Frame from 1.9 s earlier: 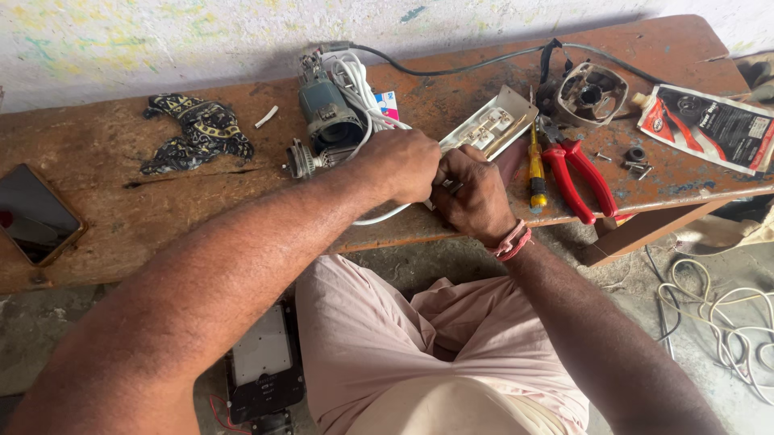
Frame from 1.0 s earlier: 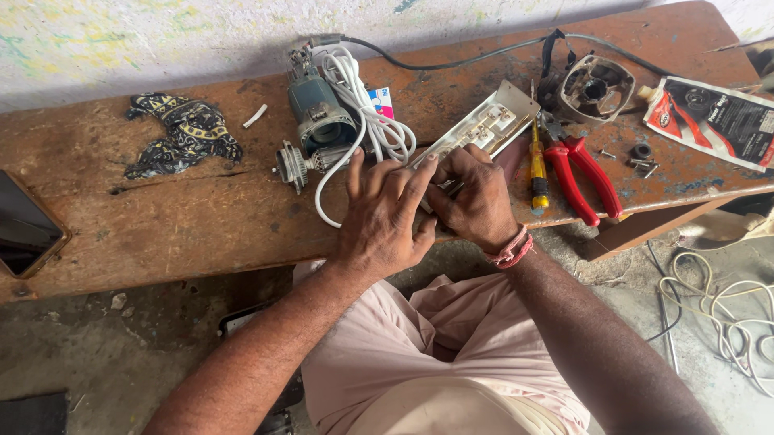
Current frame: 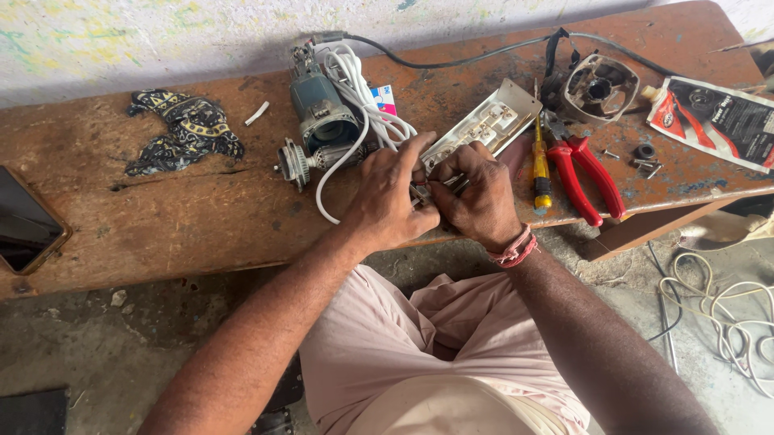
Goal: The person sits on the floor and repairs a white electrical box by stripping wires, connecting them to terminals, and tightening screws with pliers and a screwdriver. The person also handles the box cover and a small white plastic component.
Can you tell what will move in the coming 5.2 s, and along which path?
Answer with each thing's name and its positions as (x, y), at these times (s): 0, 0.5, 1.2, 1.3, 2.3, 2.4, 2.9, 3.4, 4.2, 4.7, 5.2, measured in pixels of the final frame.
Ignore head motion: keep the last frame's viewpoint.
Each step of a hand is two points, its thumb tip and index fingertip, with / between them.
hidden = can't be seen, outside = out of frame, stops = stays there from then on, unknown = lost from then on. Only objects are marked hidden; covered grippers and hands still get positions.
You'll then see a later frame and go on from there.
left hand: (427, 210)/(429, 132) (431, 211)/(433, 130) (440, 227)/(433, 159) (440, 223)/(434, 157) (442, 217)/(429, 155) (441, 218)/(428, 156) (441, 214)/(423, 150) (403, 197)/(393, 165) (436, 207)/(402, 160) (442, 196)/(432, 162) (454, 172)/(444, 163)
right hand: (435, 188)/(447, 179) (437, 188)/(449, 179) (439, 186)/(451, 178) (439, 186)/(451, 179) (492, 164)/(497, 164) (499, 165)/(511, 160) (486, 181)/(476, 159) (482, 190)/(481, 163) (462, 239)/(453, 197) (470, 215)/(455, 175) (482, 189)/(479, 159)

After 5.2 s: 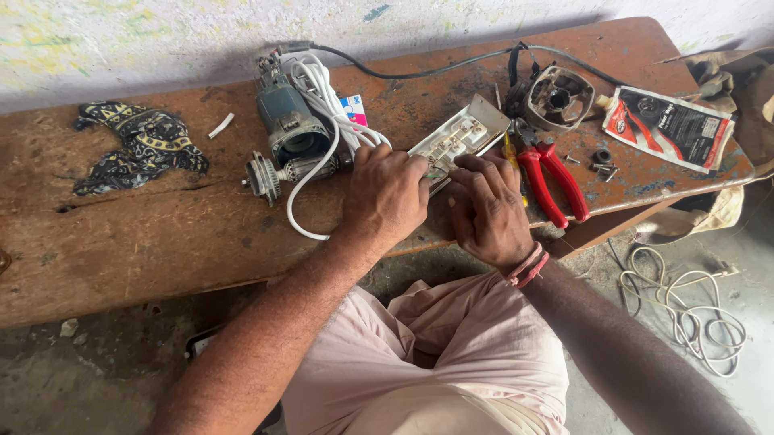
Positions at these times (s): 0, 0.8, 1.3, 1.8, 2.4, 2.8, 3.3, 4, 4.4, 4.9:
red-handled pliers: (545, 170) (545, 170) (545, 170) (541, 170) (536, 202) (468, 237) (466, 238) (466, 232) (466, 232) (468, 221)
left hand: (428, 182)/(418, 174) (430, 170)/(427, 160) (438, 179)/(434, 170) (417, 186)/(419, 174) (417, 191)/(418, 184) (419, 194)/(418, 187) (420, 195)/(419, 189) (415, 196)/(415, 189) stops
right hand: (456, 198)/(453, 170) (458, 206)/(457, 156) (457, 205)/(457, 165) (536, 197)/(557, 177) (548, 242)/(527, 222) (466, 268)/(462, 261) (458, 268)/(465, 241) (458, 263)/(465, 248) (457, 259)/(461, 242) (460, 255)/(473, 227)

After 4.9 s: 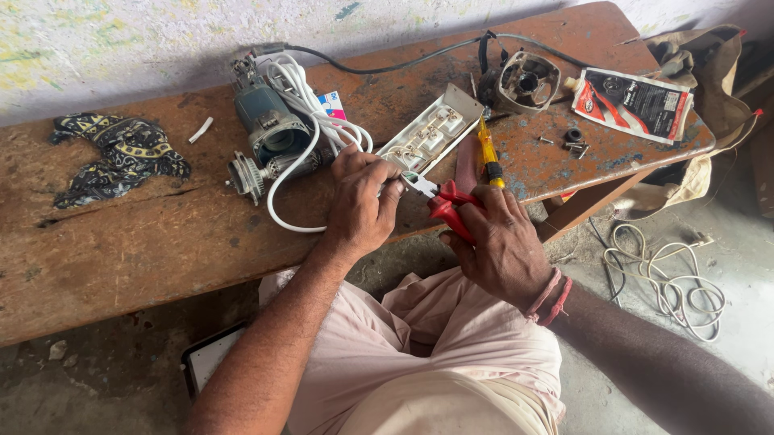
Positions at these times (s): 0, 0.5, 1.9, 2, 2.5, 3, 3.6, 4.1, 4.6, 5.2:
red-handled pliers: (452, 205) (449, 222) (453, 218) (455, 221) (506, 197) (531, 153) (553, 159) (553, 159) (536, 155) (542, 156)
left hand: (400, 184)/(399, 176) (400, 187)/(398, 185) (398, 185)/(397, 180) (397, 184)/(396, 181) (400, 185)/(397, 179) (401, 181)/(401, 171) (401, 181)/(402, 162) (404, 182)/(403, 175) (396, 166)/(399, 156) (419, 163)/(424, 156)
right hand: (448, 240)/(457, 211) (451, 231)/(441, 239) (444, 242)/(445, 241) (451, 226)/(443, 239) (499, 225)/(502, 220) (526, 178)/(538, 153) (418, 183)/(411, 166) (481, 138)/(473, 152) (529, 185)/(545, 162) (531, 186)/(546, 164)

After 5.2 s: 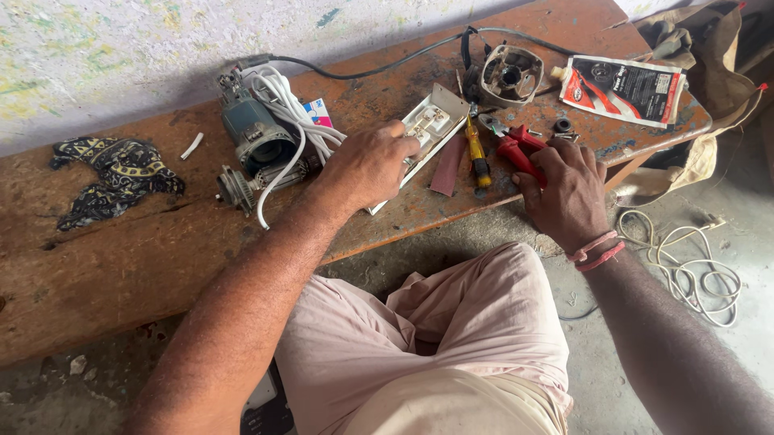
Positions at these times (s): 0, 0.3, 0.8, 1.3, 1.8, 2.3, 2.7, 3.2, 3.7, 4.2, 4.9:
red-handled pliers: (522, 149) (522, 149) (522, 149) (522, 149) (522, 149) (522, 149) (522, 149) (531, 159) (507, 233) (460, 200) (436, 193)
left hand: (405, 165)/(410, 157) (405, 161)/(408, 157) (407, 167)/(405, 164) (406, 165)/(403, 165) (355, 165)/(353, 147) (348, 178)/(348, 163) (371, 168)/(373, 155) (393, 165)/(398, 158) (396, 163)/(401, 161) (397, 162)/(396, 159) (396, 158)/(397, 155)
right hand: (519, 181)/(534, 158) (520, 179)/(534, 159) (521, 179)/(535, 159) (520, 183)/(541, 153) (619, 348)/(632, 362) (586, 361)/(595, 370) (582, 214)/(605, 201) (541, 186)/(553, 178) (500, 250)/(495, 240) (462, 232)/(464, 198) (436, 228)/(449, 199)

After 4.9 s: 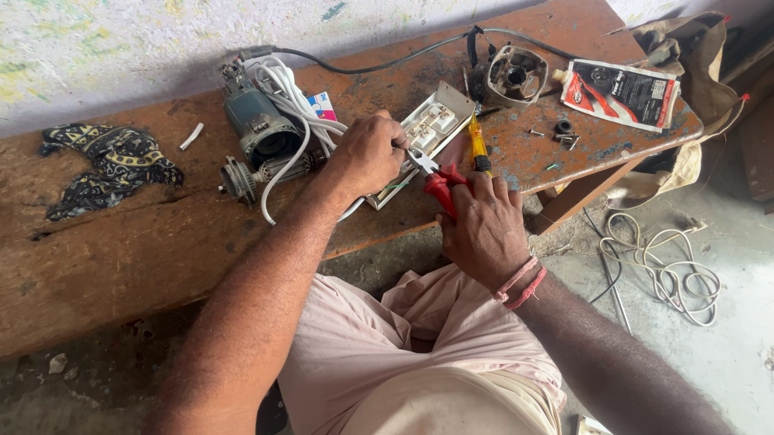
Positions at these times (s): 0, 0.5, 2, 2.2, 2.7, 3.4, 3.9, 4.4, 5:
red-handled pliers: (445, 186) (440, 187) (443, 187) (437, 192) (449, 203) (438, 192) (435, 191) (445, 205) (434, 193)
right hand: (441, 222)/(455, 193) (436, 220)/(451, 186) (454, 221)/(453, 192) (442, 225)/(450, 203) (443, 205)/(428, 197) (439, 227)/(447, 203) (432, 220)/(436, 214) (445, 201)/(425, 196) (434, 232)/(442, 198)

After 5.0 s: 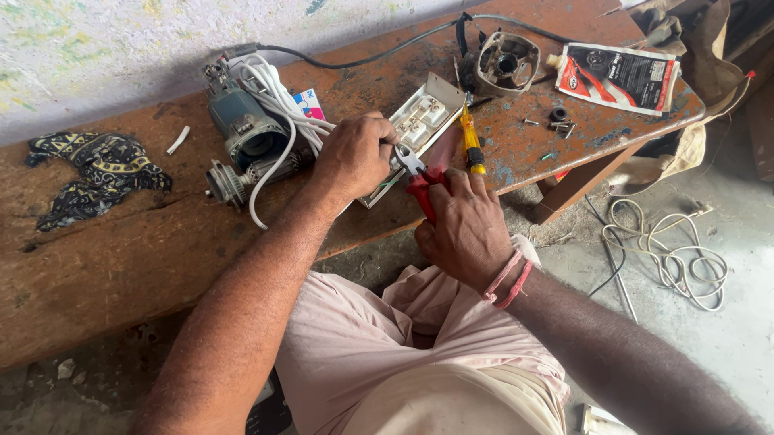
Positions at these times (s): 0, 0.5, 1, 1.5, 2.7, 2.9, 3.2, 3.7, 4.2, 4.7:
red-handled pliers: (426, 187) (429, 183) (444, 205) (522, 143) (531, 146) stops
right hand: (428, 227)/(435, 192) (434, 208)/(438, 207) (452, 196)/(423, 194) (523, 169)/(532, 149) (407, 154)/(410, 145) (402, 151)/(411, 137) (404, 156)/(409, 134) (412, 151)/(411, 136) (407, 154)/(409, 148) (401, 153)/(405, 139)

